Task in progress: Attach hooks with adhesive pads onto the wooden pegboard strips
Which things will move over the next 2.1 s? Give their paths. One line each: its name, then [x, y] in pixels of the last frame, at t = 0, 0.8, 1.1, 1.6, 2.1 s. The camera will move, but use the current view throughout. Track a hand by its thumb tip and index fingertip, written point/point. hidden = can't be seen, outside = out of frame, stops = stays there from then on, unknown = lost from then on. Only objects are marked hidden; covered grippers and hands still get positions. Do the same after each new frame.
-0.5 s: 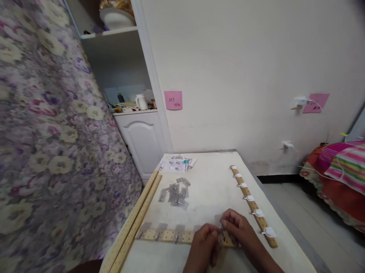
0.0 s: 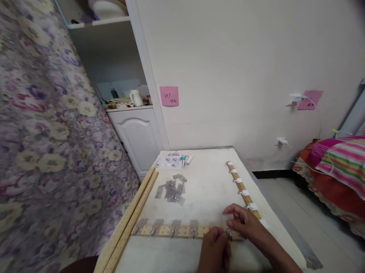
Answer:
clear adhesive hook: [229, 227] [237, 232] stops
left hand: [229, 232]/[228, 242] [240, 239]/[239, 245] stops
right hand: [227, 222]/[225, 217] [240, 226]/[235, 224] [240, 226]/[235, 223] [239, 228]/[235, 224] [238, 228]/[234, 224]

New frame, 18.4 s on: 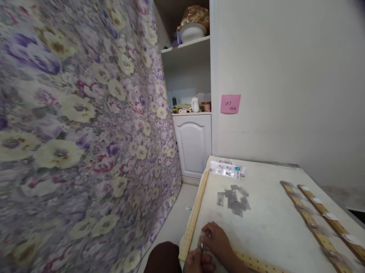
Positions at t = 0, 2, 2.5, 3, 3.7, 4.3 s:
clear adhesive hook: [202, 243] [203, 235] stops
clear adhesive hook: hidden [237, 204] [245, 213] [249, 221] [250, 231] [250, 231]
right hand: [206, 239]/[204, 234] [242, 204]/[241, 205] [252, 216]/[252, 220] [255, 224]/[255, 228] [258, 236]/[258, 239] [259, 235]/[255, 241]

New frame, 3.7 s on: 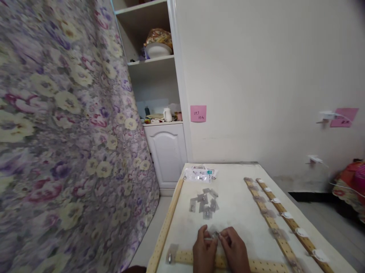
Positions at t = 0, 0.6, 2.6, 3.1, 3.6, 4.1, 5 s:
clear adhesive hook: [215, 234] [214, 234] [246, 235] [242, 235] [241, 233] [242, 230] [248, 225]
clear adhesive hook: hidden hidden hidden hidden [234, 236] [233, 232] [210, 213]
right hand: [221, 237]/[222, 240] [220, 236]/[218, 243] [252, 233]/[245, 228] [244, 232]/[241, 230] [247, 231]/[241, 228] [251, 232]/[243, 231] [253, 222]/[248, 220]

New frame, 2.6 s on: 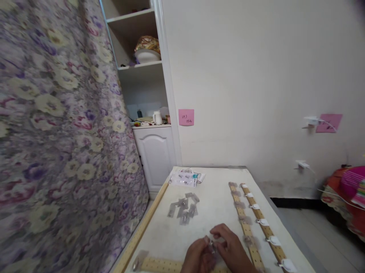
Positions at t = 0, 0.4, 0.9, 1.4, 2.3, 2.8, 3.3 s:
clear adhesive hook: [212, 245] [209, 246] [208, 243] [209, 240] [217, 235] [215, 239] [211, 250]
clear adhesive hook: hidden hidden [205, 246] [204, 241] [185, 221] [183, 221] [183, 237]
right hand: [218, 243]/[212, 238] [212, 243]/[211, 240] [215, 241]/[210, 238] [216, 243]/[210, 241] [221, 231]/[219, 229] [217, 236]/[218, 238] [214, 244]/[213, 245]

